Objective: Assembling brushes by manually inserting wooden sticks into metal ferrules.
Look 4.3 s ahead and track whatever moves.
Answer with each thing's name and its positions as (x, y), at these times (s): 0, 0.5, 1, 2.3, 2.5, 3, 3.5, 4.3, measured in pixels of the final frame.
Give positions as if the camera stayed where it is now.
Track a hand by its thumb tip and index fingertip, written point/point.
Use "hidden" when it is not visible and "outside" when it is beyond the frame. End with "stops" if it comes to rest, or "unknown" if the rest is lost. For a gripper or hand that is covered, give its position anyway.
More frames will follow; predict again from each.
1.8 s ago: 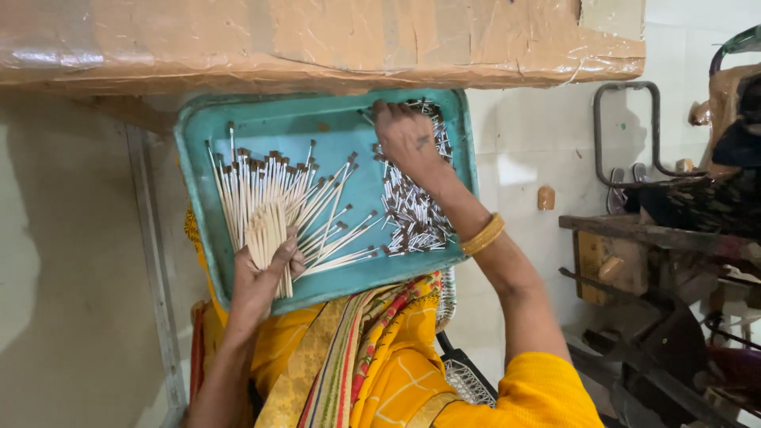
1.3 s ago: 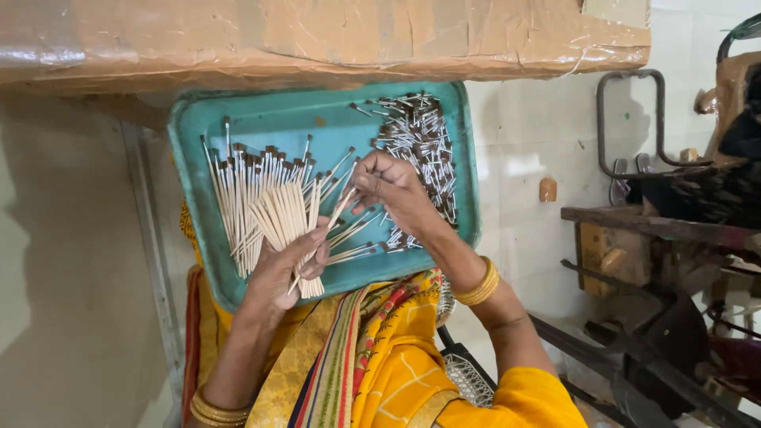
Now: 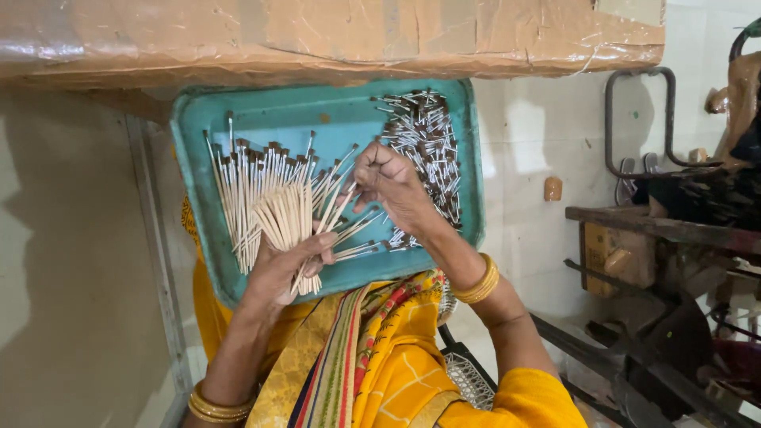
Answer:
bundle of bare wooden sticks: (289, 226) (291, 226) (287, 234) (312, 239) (305, 241) (266, 243) (289, 229) (279, 240)
left hand: (326, 239)/(318, 225) (326, 240)/(326, 223) (290, 243)/(285, 225) (329, 238)/(327, 224) (312, 241)/(310, 226) (289, 248)/(292, 238) (321, 237)/(323, 224) (298, 248)/(300, 248)
right hand: (361, 168)/(361, 173) (366, 175)/(366, 177) (374, 146)/(370, 135) (355, 182)/(356, 185) (356, 169)/(353, 167) (365, 126)/(367, 113) (362, 176)/(362, 175) (383, 137)/(386, 120)

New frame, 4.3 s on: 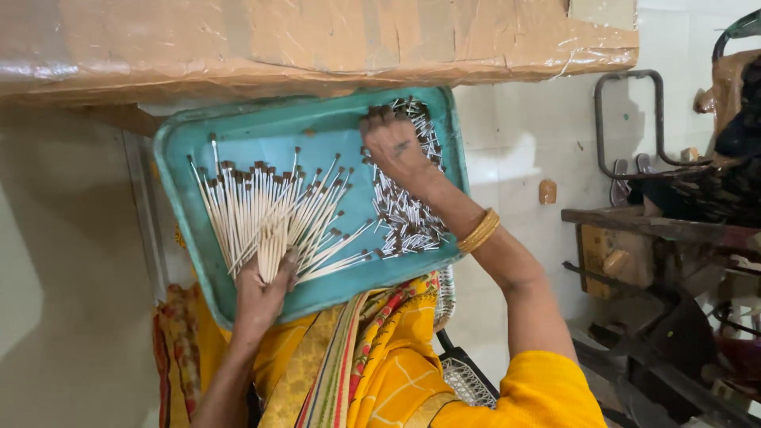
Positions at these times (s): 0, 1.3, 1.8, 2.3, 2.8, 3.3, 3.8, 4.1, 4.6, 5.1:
bundle of bare wooden sticks: (272, 247) (298, 239) (248, 236) (342, 263) (302, 240) (285, 233) (271, 229) (262, 232) (284, 236) (276, 246)
pile of assembled brushes: (256, 207) (256, 207) (240, 185) (238, 205) stops
wooden brush handle: hidden hidden hidden hidden hidden hidden hidden (310, 216) (336, 226) (309, 246)
metal ferrule with bristles: hidden hidden hidden hidden hidden hidden hidden (366, 147) (356, 198) (328, 200)
left hand: (291, 255)/(293, 255) (296, 246)/(295, 228) (282, 234)/(278, 230) (331, 277)/(338, 251) (299, 253)/(294, 238) (299, 244)/(295, 228) (281, 243)/(270, 228) (301, 236)/(301, 223) (317, 243)/(321, 234) (293, 254)/(292, 242)
right hand: (372, 145)/(374, 128) (331, 207)/(331, 189) (276, 246)/(242, 207) (396, 249)/(385, 247) (383, 214)/(373, 203) (334, 224)/(310, 211) (351, 152)/(345, 143) (363, 153)/(366, 144) (359, 189)/(360, 193) (375, 190)/(357, 174)

